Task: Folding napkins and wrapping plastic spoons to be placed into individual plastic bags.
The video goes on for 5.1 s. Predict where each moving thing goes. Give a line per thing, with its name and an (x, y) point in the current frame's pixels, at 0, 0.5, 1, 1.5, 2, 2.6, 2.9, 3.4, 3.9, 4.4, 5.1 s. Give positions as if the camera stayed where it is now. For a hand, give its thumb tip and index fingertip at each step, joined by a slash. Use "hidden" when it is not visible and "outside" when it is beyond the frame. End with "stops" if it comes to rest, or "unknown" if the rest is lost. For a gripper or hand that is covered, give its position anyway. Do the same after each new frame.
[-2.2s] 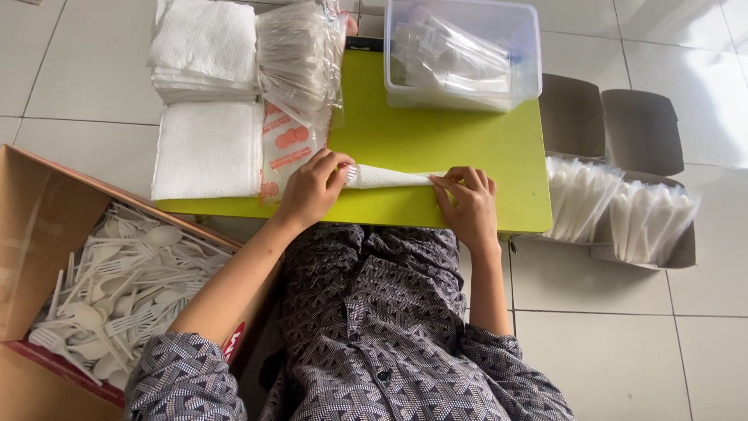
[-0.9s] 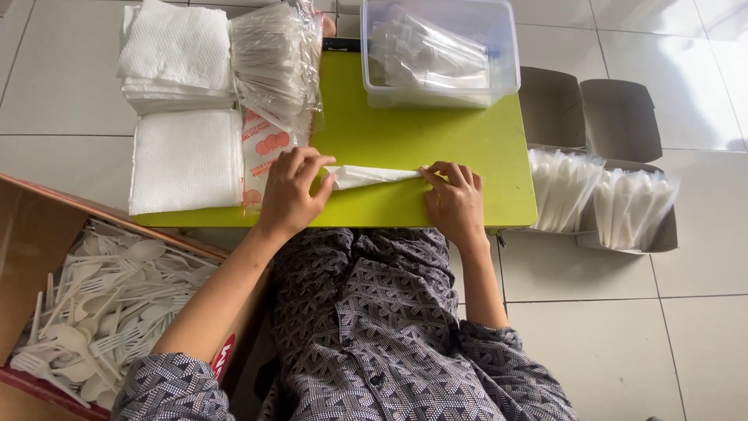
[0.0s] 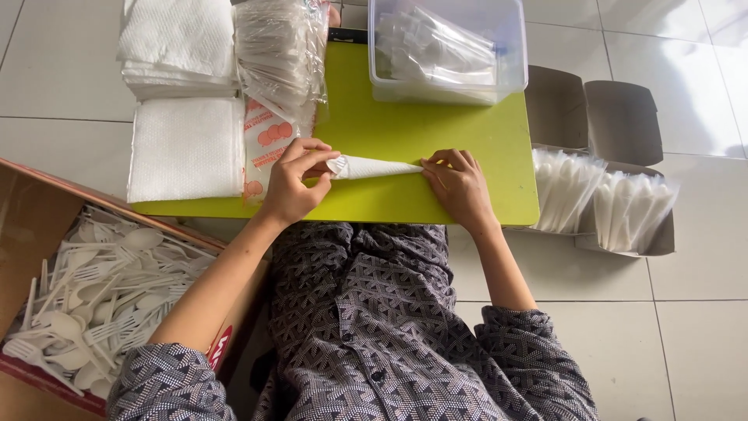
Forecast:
napkin-wrapped plastic spoon and fork: (370, 168) (381, 171) (383, 170) (373, 165) (353, 161) (361, 128) (376, 121) (379, 116) (406, 126) (417, 137) (415, 147)
small clear plastic bag: hidden hidden hidden hidden hidden hidden hidden hidden (302, 229) (341, 228) (331, 241)
left hand: (328, 173)/(338, 154) (334, 172)/(334, 162) (341, 171)/(344, 165) (320, 155)/(335, 148) (303, 146)/(319, 152) (286, 205)/(273, 208) (249, 203)/(267, 183) (265, 211)/(275, 209) (356, 229)/(358, 219) (355, 206)/(360, 192) (356, 205)/(360, 198)
right hand: (424, 172)/(422, 163) (443, 166)/(434, 169) (449, 171)/(444, 161) (437, 181)/(432, 172) (407, 180)/(407, 177) (362, 200)/(361, 191) (365, 196)/(366, 187) (365, 190)/(365, 182) (368, 189)/(369, 178) (365, 193)/(366, 189) (366, 195)/(365, 192)

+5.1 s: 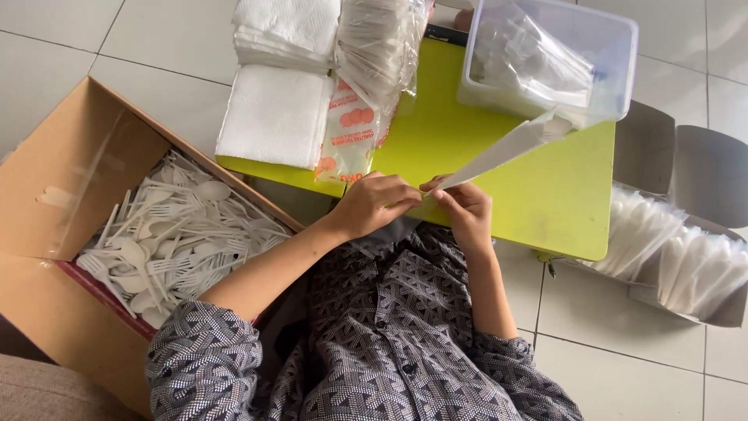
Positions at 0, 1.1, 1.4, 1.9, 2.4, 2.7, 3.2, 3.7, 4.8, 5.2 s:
napkin-wrapped plastic spoon and fork: (496, 156) (470, 151) (469, 131) (475, 133) (468, 142) (443, 152) (416, 155) (398, 175) (401, 178) (531, 117)
small clear plastic bag: (388, 232) (411, 247) (404, 237) (392, 215) (394, 217) (395, 218) (396, 215) (402, 225) (413, 183) (533, 119)
left hand: (418, 201)/(426, 195) (405, 209)/(413, 204) (402, 200)/(405, 191) (405, 190)/(405, 179) (409, 191)/(410, 180) (413, 190)/(413, 195) (407, 182)/(411, 179) (404, 170)/(413, 173) (371, 131)/(382, 116) (493, 120)/(515, 82)
right hand: (433, 193)/(432, 190) (416, 214)/(413, 198) (438, 189)/(471, 130) (515, 126)/(545, 87) (503, 127)/(531, 99) (477, 130)/(489, 106) (442, 133)/(449, 110) (414, 143)/(422, 123) (443, 203)/(440, 194) (592, 126)/(584, 118)

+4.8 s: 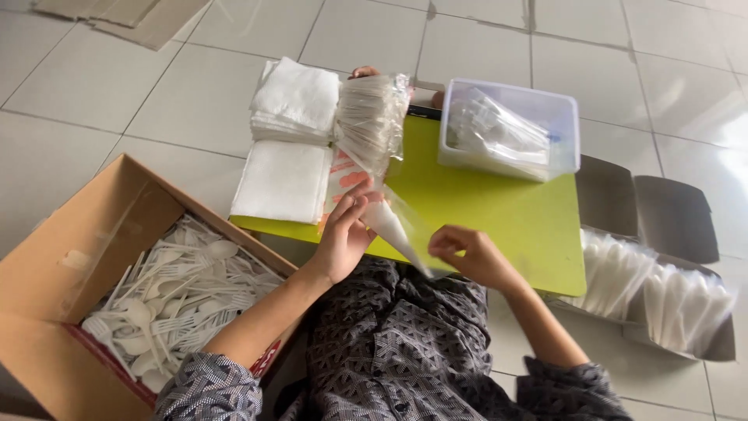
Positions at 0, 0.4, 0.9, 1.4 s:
napkin-wrapped plastic spoon and fork: (393, 230) (497, 175) (500, 130) (493, 122)
small clear plastic bag: (403, 234) (499, 176) (502, 132) (495, 123)
left hand: (364, 192)/(373, 179) (466, 179)/(479, 149) (485, 105)/(475, 88) (486, 103)/(479, 78)
right hand: (432, 252)/(429, 244) (549, 180)/(542, 174) (548, 120)/(563, 85) (527, 139)/(532, 137)

